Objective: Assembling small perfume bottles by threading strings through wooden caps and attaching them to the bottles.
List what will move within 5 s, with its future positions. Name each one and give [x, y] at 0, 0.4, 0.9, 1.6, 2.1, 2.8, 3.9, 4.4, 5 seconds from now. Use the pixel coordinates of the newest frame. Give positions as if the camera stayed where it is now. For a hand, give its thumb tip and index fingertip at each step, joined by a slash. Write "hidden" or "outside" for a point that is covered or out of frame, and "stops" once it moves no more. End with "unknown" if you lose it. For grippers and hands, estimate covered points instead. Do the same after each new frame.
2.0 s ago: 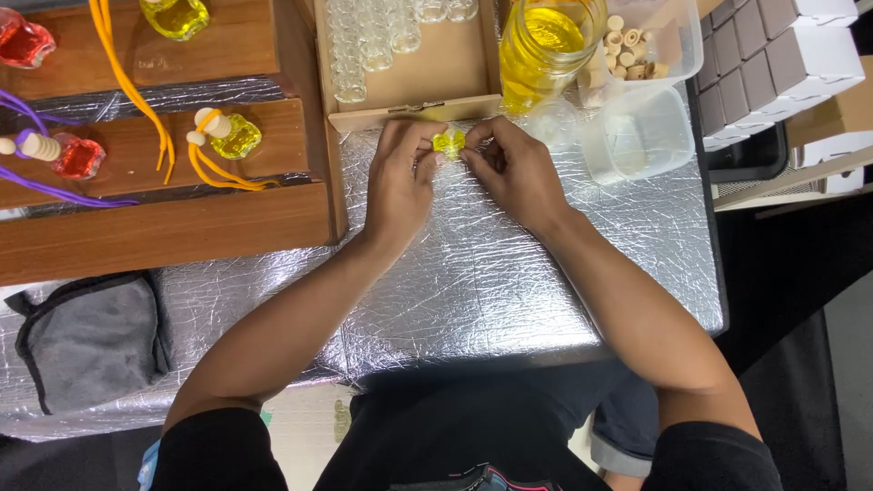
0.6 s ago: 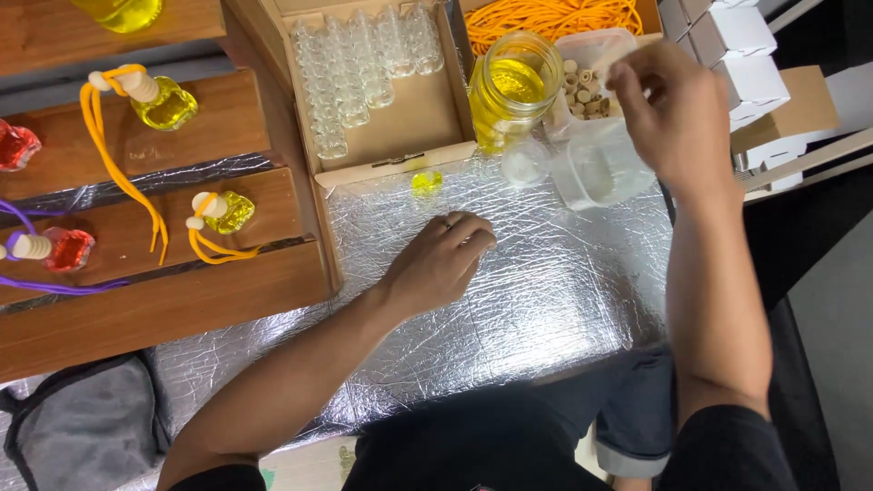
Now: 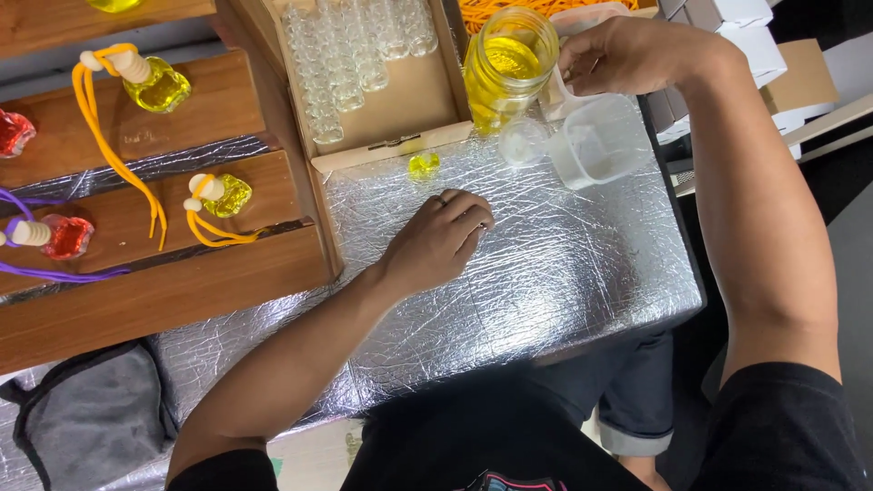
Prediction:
small wooden cap: hidden hidden [611, 49] [479, 196] [467, 192] [468, 183] hidden hidden hidden
left hand: [477, 231]/[490, 228] [477, 231]/[490, 227] [477, 230]/[490, 227] [446, 205]/[455, 192] [459, 198]/[466, 184] [458, 193]/[472, 180] [463, 203]/[466, 185] [471, 204]/[474, 193] [472, 208]/[475, 200]
right hand: [572, 88]/[552, 83] [574, 93]/[560, 77] [620, 47]/[597, 51] [491, 196]/[469, 183] [469, 207]/[463, 181] [478, 193]/[475, 169] [468, 210]/[460, 189] outside outside

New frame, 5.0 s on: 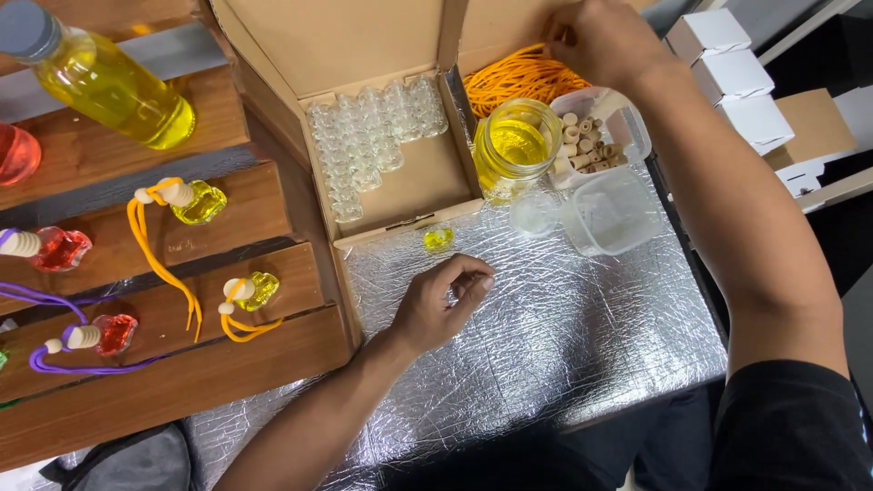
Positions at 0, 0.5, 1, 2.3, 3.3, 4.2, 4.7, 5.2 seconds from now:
small wooden cap: hidden hidden hidden [461, 259] [474, 264] [484, 279] stops
orange string: hidden [582, 177] [556, 309] [532, 280] [523, 305] [523, 315] stops
left hand: [487, 289]/[491, 278] [484, 283]/[487, 277] [474, 279]/[478, 271] [453, 258]/[473, 247] [467, 265]/[482, 255] [498, 292]/[488, 267] [493, 289]/[481, 267] [492, 286]/[478, 266]
right hand: [551, 45]/[551, 41] [594, 204]/[596, 202] [553, 359]/[547, 340] [495, 286]/[484, 276] [494, 269]/[490, 263] [495, 276]/[484, 261] [488, 272]/[477, 261] [488, 272]/[474, 260]

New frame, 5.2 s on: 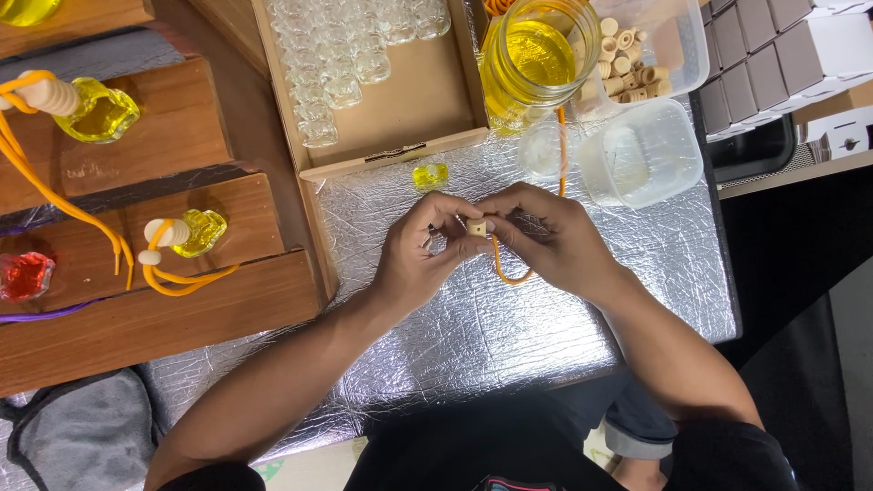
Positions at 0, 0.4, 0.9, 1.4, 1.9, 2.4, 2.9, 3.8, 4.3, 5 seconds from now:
small wooden cap: [476, 228] [477, 227] [479, 230] [479, 230] [479, 228] [475, 219] [479, 211] [485, 221] [487, 225] [494, 216]
orange string: [518, 280] [519, 280] [518, 282] [519, 284] [517, 281] [514, 280] [512, 273] [516, 251] [513, 232] [524, 224]
left hand: [489, 241]/[475, 214] [490, 238]/[470, 212] [492, 244]/[472, 220] [492, 243]/[472, 219] [489, 239]/[475, 218] [482, 228]/[475, 205] [468, 214]/[467, 212] [456, 219]/[460, 220] [447, 215]/[455, 214] [464, 215]/[475, 207]
right hand: [485, 224]/[471, 208] [487, 221]/[473, 210] [486, 223]/[473, 212] [483, 226]/[471, 219] [485, 223]/[472, 215] [489, 218]/[481, 196] [491, 218]/[490, 197] [485, 225]/[472, 207] [483, 230]/[471, 211] [493, 218]/[481, 201]

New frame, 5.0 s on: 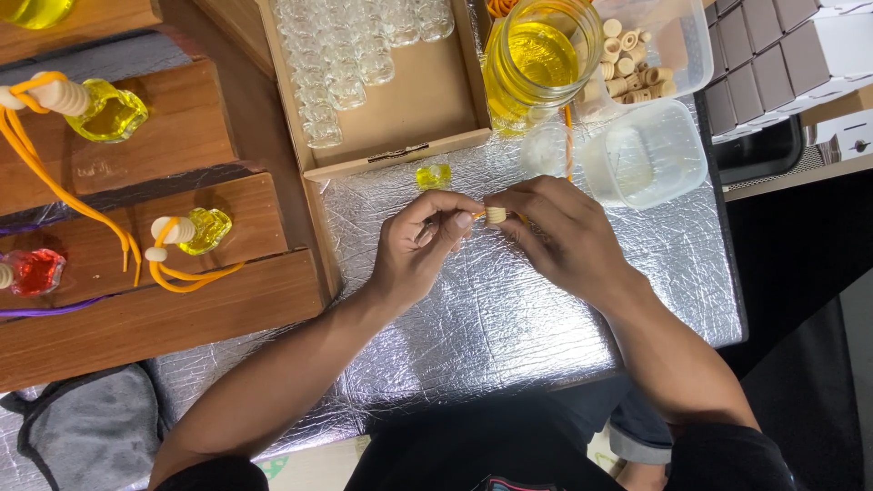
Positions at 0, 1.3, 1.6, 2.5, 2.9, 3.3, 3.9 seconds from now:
small wooden cap: [495, 215] [519, 194] [513, 200] [504, 206] [509, 202] [512, 200] [505, 207]
orange string: [525, 224] [550, 203] [538, 207] [522, 206] [525, 201] [498, 206] [489, 211]
left hand: [466, 214]/[477, 207] [478, 235]/[496, 196] [475, 240]/[494, 200] [474, 231]/[484, 204] [474, 240]/[489, 203] [469, 253]/[494, 202] [458, 238]/[474, 213]
right hand: [495, 218]/[483, 201] [520, 196]/[511, 179] [512, 204]/[507, 187] [502, 212]/[494, 194] [507, 207]/[502, 188] [511, 205]/[504, 189] [501, 214]/[495, 196]

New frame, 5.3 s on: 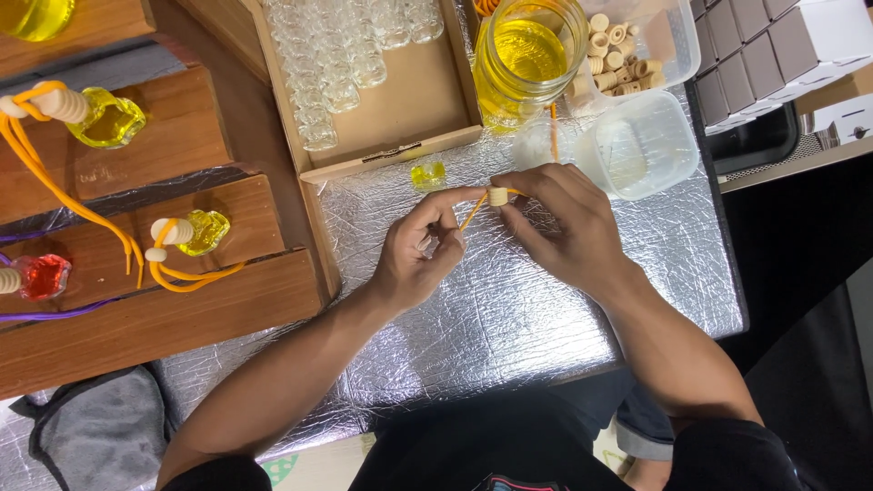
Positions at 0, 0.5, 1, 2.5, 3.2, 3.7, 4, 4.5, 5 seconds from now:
small wooden cap: [498, 196] [505, 191] [501, 195] [480, 208] [488, 200] [492, 197] [494, 197] [473, 239] [476, 227]
orange string: [480, 205] [488, 201] [484, 211] [463, 262] [481, 257] [500, 246] [500, 244] [481, 269] [468, 270]
left hand: [459, 237]/[478, 197] [460, 253]/[486, 191] [466, 241]/[483, 191] [472, 217]/[467, 198] [461, 217]/[474, 194] [454, 225]/[473, 195] [456, 228]/[475, 201] [470, 230]/[476, 213] [474, 229]/[466, 203]
right hand: [500, 205]/[491, 180] [506, 200]/[501, 176] [502, 202]/[495, 179] [478, 218]/[470, 194] [487, 208]/[482, 189] [493, 205]/[488, 184] [495, 207]/[488, 184] [471, 244]/[468, 226] [478, 236]/[464, 218]

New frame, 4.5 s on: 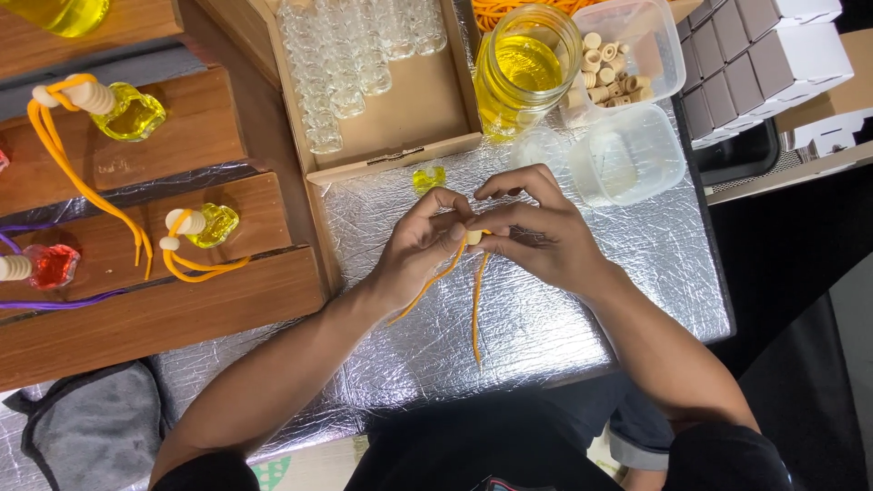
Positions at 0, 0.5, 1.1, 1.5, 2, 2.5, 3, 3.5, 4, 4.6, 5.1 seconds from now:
small wooden cap: [473, 237] [476, 227] [495, 208] [510, 189] [514, 185] [481, 217] [479, 210] [482, 205] [481, 210] [469, 236] [468, 229]
orange string: [480, 266] [468, 268] [469, 264] [495, 260] [507, 269] [489, 279] [491, 279] [493, 276] [493, 275] [492, 280] [478, 284]
left hand: [471, 227]/[477, 213] [474, 229]/[466, 204] [487, 241]/[482, 236] [496, 271]/[492, 265] [502, 317]/[495, 315] [459, 226]/[462, 205] [456, 221]/[464, 206] [454, 222]/[468, 202] [448, 222]/[464, 200] [464, 230]/[463, 193] [457, 225]/[448, 211]
right hand: [471, 242]/[469, 224] [478, 234]/[465, 216] [491, 217]/[492, 193] [509, 188]/[511, 176] [513, 185]/[516, 176] [481, 221]/[479, 201] [480, 224]/[474, 194] [485, 219]/[480, 189] [482, 225]/[477, 194] [471, 246]/[464, 220] [467, 237]/[453, 214]

